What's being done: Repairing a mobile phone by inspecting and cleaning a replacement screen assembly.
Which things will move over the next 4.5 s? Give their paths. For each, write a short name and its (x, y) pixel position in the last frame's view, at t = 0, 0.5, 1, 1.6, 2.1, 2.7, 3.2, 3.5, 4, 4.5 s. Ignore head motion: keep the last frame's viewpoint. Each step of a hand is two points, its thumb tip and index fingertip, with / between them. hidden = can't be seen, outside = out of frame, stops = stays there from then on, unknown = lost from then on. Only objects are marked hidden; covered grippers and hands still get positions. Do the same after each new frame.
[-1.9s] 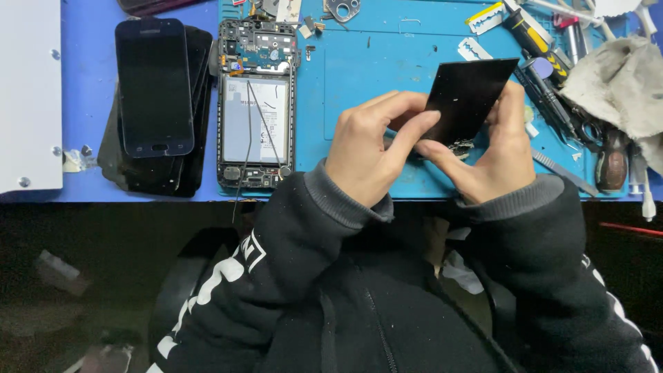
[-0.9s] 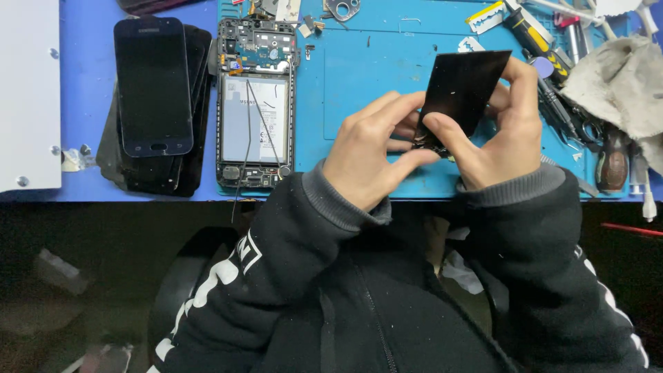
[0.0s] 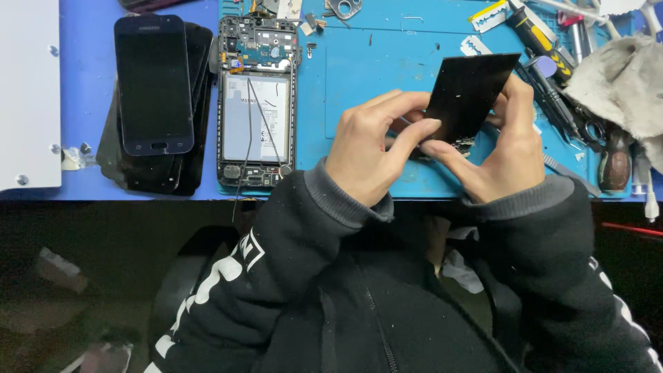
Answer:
left hand: (433, 126)/(438, 101) (441, 137)/(438, 94) (437, 159)/(435, 96) (418, 142)/(422, 94) (420, 140)/(428, 96) (425, 138)/(431, 100) (421, 122)/(429, 100) (418, 141)/(429, 96) (420, 140)/(432, 102) (425, 131)/(433, 98)
right hand: (428, 144)/(492, 79) (432, 131)/(498, 71) (424, 120)/(490, 69) (426, 123)/(480, 77) (438, 133)/(477, 86) (433, 152)/(476, 86) (422, 150)/(484, 73) (429, 122)/(485, 74) (442, 127)/(489, 81) (435, 149)/(481, 88)

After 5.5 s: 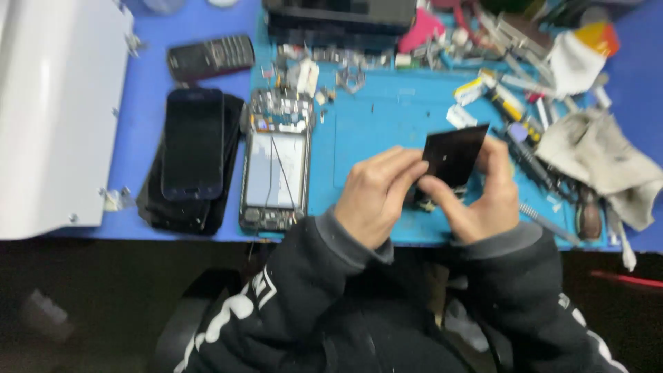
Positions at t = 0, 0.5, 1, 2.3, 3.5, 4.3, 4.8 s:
black phone screen panel: (453, 162) (456, 149) (464, 150) (448, 176) (437, 174) stops
left hand: (420, 166)/(424, 158) (422, 155)/(425, 148) (431, 159)/(432, 156) (419, 179)/(422, 174) (406, 173)/(411, 167) (402, 172)/(405, 166) (403, 172)/(406, 164)
right hand: (426, 182)/(462, 140) (435, 166)/(467, 130) (434, 177)/(471, 129) (424, 194)/(473, 151) (418, 194)/(456, 162) (409, 210)/(452, 155) (406, 213)/(448, 160)

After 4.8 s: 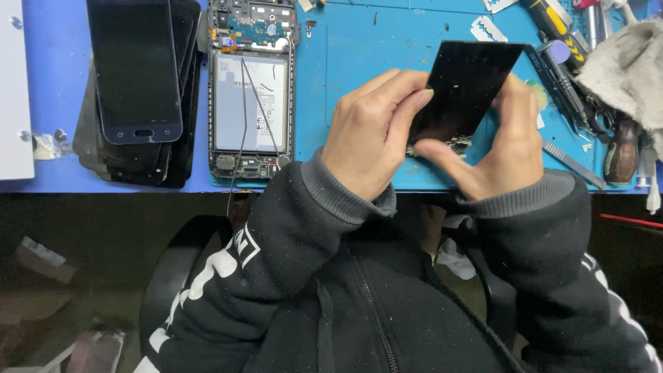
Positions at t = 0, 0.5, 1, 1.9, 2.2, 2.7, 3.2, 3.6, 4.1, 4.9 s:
black phone screen panel: (465, 92) (460, 85) (455, 84) (452, 84) (453, 79) (454, 84) (455, 82) (450, 84) stops
yellowish clump of adhesive residue: (436, 162) (436, 162) (406, 147) (409, 131) (413, 133) (425, 150) (450, 152) (468, 146) (473, 133) (459, 136)
right hand: (420, 147)/(486, 74) (423, 128)/(490, 69) (414, 134)/(492, 60) (435, 149)/(474, 70) (416, 116)/(471, 60) (458, 122)/(476, 73) (448, 148)/(471, 77) (479, 121)/(501, 79) (498, 117)/(501, 86) (452, 115)/(483, 76)

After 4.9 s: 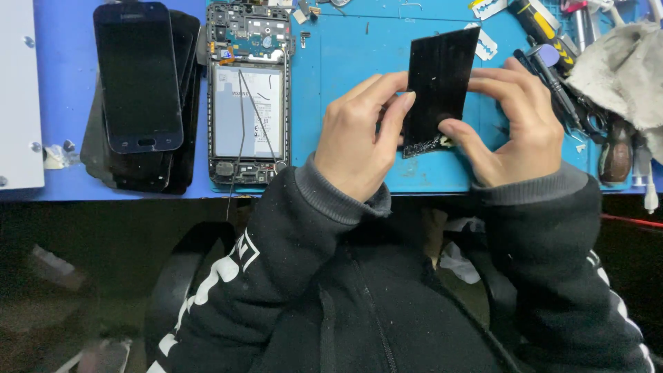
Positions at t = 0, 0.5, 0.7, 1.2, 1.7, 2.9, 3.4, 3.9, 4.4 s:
black phone screen panel: (439, 90) (437, 73) (439, 73) (443, 77) (452, 32) (467, 33) (476, 49) (486, 68) (498, 89)
yellowish clump of adhesive residue: (443, 140) (471, 129) (477, 128) (479, 116) hidden hidden hidden hidden hidden
left hand: (409, 97)/(414, 86) (406, 89)/(411, 80) (410, 88)/(418, 73) (413, 94)/(422, 79) (418, 62)/(422, 39) (456, 58)/(445, 58) unknown
right hand: (447, 123)/(474, 84) (519, 117)/(514, 94) (527, 112)/(509, 102) (475, 126)/(476, 112) (604, 225)/(606, 217) (567, 155)/(570, 149) (554, 237)/(559, 232) (561, 235)/(567, 239) (608, 199)/(609, 186)

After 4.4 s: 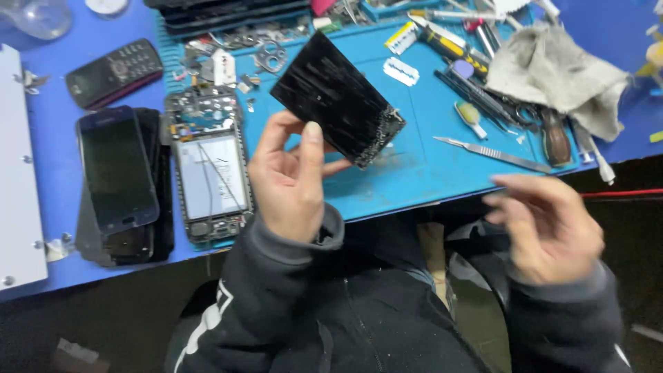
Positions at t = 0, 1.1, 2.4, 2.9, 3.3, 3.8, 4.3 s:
black phone screen panel: (337, 100) (270, 147) (273, 165) (271, 164) (274, 162) (274, 164) (267, 162)
left hand: (318, 127)/(322, 115) (243, 165)/(234, 123) (300, 158)/(309, 172) (300, 158)/(310, 177) (299, 159)/(312, 178) (297, 159)/(310, 179) (296, 161)/(307, 175)
right hand: (519, 193)/(518, 177) (325, 158)/(323, 160) (322, 172)/(332, 187) (324, 177)/(325, 185) (330, 178)/(332, 187) (330, 176)/(327, 188) (335, 171)/(326, 187)

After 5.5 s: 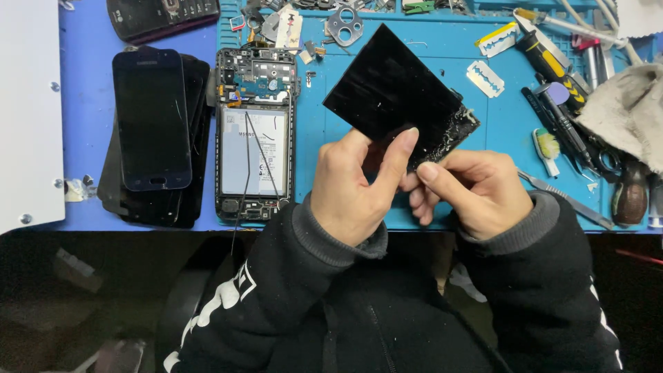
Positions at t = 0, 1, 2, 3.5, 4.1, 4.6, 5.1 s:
black phone screen panel: (400, 99) (394, 99) (391, 98) (391, 100) (389, 98) stops
right hand: (427, 168)/(414, 184) (422, 168)/(423, 180) (436, 155)/(424, 177) (437, 154)/(426, 179) (436, 156)/(426, 177) (434, 157)/(424, 177) (433, 162)/(419, 177)

